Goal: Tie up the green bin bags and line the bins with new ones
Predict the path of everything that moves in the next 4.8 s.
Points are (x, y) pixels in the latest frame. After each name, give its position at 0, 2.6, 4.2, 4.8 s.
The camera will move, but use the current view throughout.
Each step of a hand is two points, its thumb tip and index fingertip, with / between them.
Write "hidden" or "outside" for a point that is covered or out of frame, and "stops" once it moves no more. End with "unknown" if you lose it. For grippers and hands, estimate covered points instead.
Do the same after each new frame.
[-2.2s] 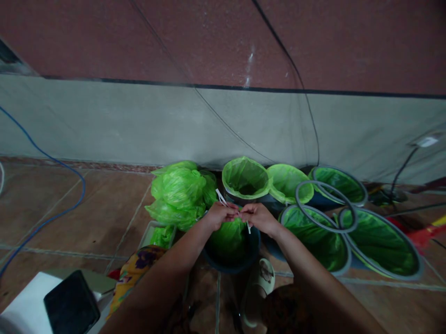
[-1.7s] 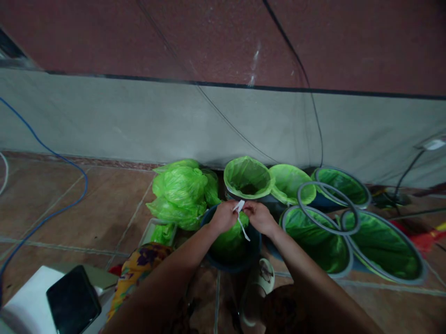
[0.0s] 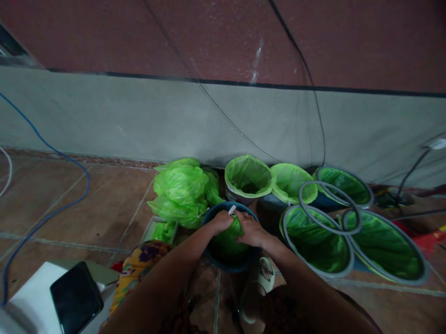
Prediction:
filled green bin bag with white drawstring: (229, 238) (162, 188) hidden hidden
new empty green bin bag: (164, 231) (165, 237) (217, 261) (254, 252)
left hand: (234, 219)/(234, 223) (169, 236)/(160, 229) (74, 251)/(83, 223) (163, 262)/(166, 257)
right hand: (237, 243)/(233, 212) (192, 183)/(198, 177) (352, 266)/(347, 220) (335, 330)/(318, 302)

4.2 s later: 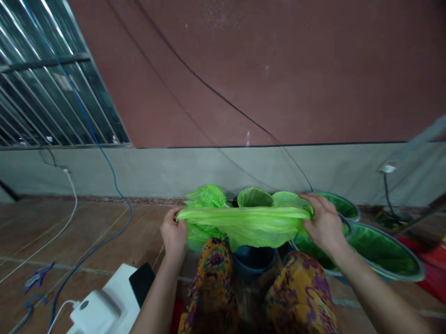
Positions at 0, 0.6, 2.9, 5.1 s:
new empty green bin bag: (244, 225) (265, 235) (279, 240) (273, 291)
left hand: (183, 219)/(184, 209) (213, 238)/(215, 235) (219, 222)/(216, 224) (233, 271)/(231, 266)
right hand: (303, 216)/(295, 197) (318, 267)/(306, 255) (349, 304)/(360, 326) unknown

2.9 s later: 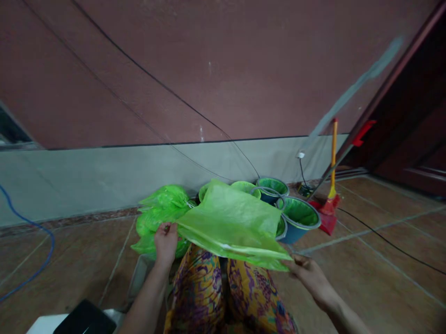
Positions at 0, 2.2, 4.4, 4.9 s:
new empty green bin bag: (233, 227) (231, 275) (224, 266) (210, 231)
left hand: (176, 226)/(173, 228) (193, 272)/(192, 267) (168, 269)/(166, 253) (200, 225)/(199, 211)

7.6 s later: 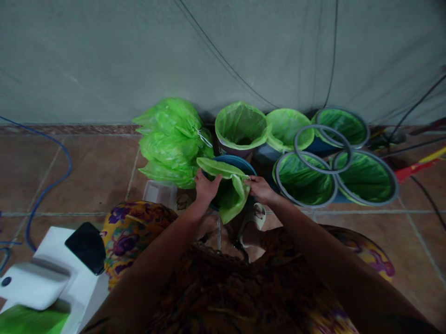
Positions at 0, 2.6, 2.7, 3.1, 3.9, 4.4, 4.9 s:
left hand: (219, 176)/(201, 167) (219, 187)/(222, 183) (219, 187)/(223, 183) (218, 185)/(222, 182) (208, 183)/(212, 178) (194, 178)/(197, 172) (211, 168)/(211, 161)

